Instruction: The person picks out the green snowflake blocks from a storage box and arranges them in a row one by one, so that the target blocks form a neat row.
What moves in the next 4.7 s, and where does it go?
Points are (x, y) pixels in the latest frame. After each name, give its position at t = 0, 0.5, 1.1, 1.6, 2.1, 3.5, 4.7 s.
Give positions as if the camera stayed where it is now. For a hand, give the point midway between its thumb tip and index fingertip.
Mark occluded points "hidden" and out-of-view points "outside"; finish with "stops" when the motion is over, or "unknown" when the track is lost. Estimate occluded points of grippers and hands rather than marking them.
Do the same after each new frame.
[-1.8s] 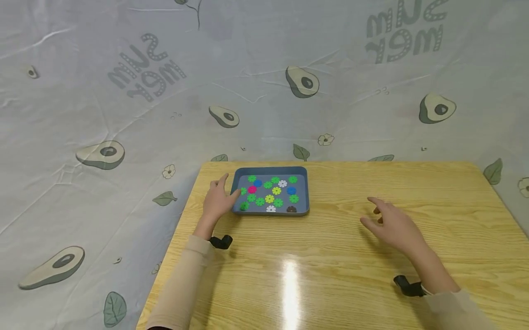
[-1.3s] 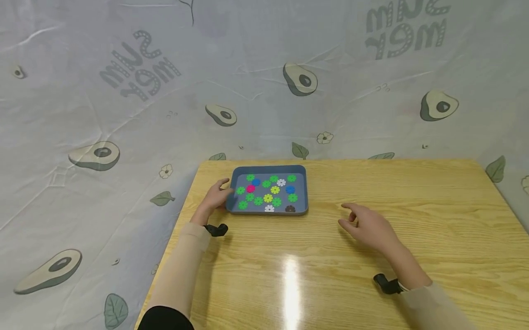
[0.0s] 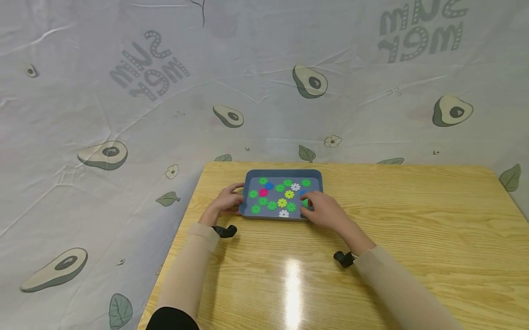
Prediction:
blue-gray plastic tray: (282, 194) (292, 199) (300, 201) stops
green snowflake block: (291, 207) (291, 207) (291, 207) (313, 218) (309, 221) (353, 190) (352, 193)
left hand: (250, 191) (259, 194) (265, 198) stops
right hand: (305, 205) (307, 210) (313, 217) (315, 217) (315, 215) (359, 186) (362, 186)

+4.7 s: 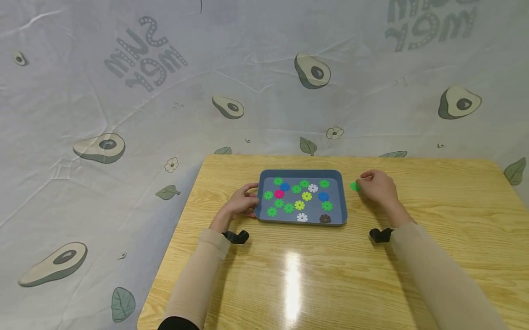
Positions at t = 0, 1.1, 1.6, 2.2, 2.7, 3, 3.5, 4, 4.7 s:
green snowflake block: (288, 208) (288, 208) (288, 208) (288, 208) (289, 209) (288, 210) (289, 201) (307, 185) (350, 174)
right hand: (364, 179) (302, 196) (293, 206) (294, 208) (293, 210) (293, 210) (297, 200) (316, 183) (356, 173)

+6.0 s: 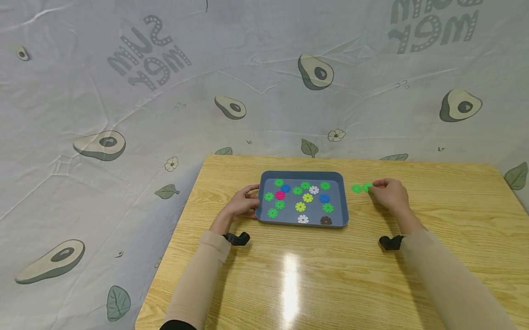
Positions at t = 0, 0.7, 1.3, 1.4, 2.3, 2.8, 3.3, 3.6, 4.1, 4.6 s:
green snowflake block: (328, 208) (328, 208) (328, 208) (328, 208) (328, 208) (329, 207) (328, 208) (331, 200) (356, 183) (377, 181)
right hand: (376, 187) (370, 185) (345, 190) (341, 193) (333, 208) (333, 208) (334, 206) (339, 198) (363, 180) (386, 179)

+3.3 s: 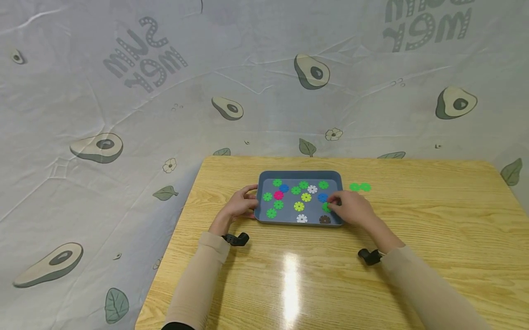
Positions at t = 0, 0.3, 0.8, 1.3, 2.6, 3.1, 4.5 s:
green snowflake block: (326, 207) (329, 199) (354, 182) (375, 179) (376, 186) hidden (377, 188)
right hand: (333, 205) (337, 196) (361, 179) (383, 177) (385, 185) (375, 182) (309, 190)

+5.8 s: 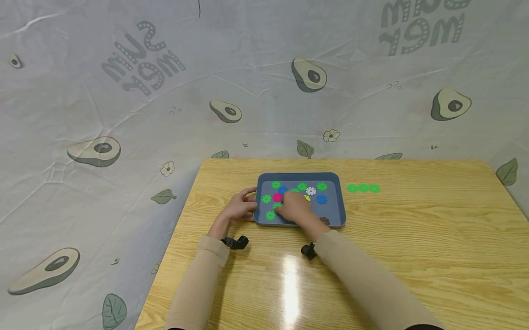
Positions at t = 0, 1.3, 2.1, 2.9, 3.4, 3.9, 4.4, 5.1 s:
green snowflake block: (277, 206) (278, 202) (286, 192) (302, 179) (322, 175) (350, 168) (374, 174) (385, 184)
right hand: (284, 208) (285, 202) (292, 191) (309, 178) (330, 172) (357, 165) (381, 171) (393, 182)

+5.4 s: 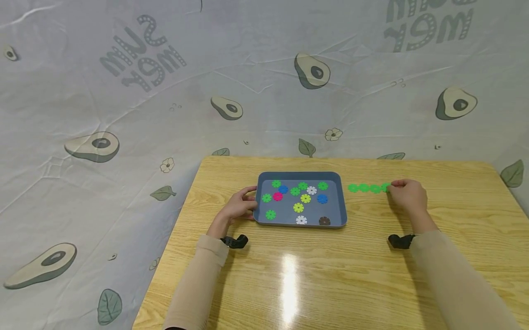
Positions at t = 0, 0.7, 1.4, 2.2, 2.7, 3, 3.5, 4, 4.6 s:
right hand: (396, 186) (395, 187) (374, 179) (331, 177) (304, 189) (293, 195) (281, 207) (276, 212) (276, 216)

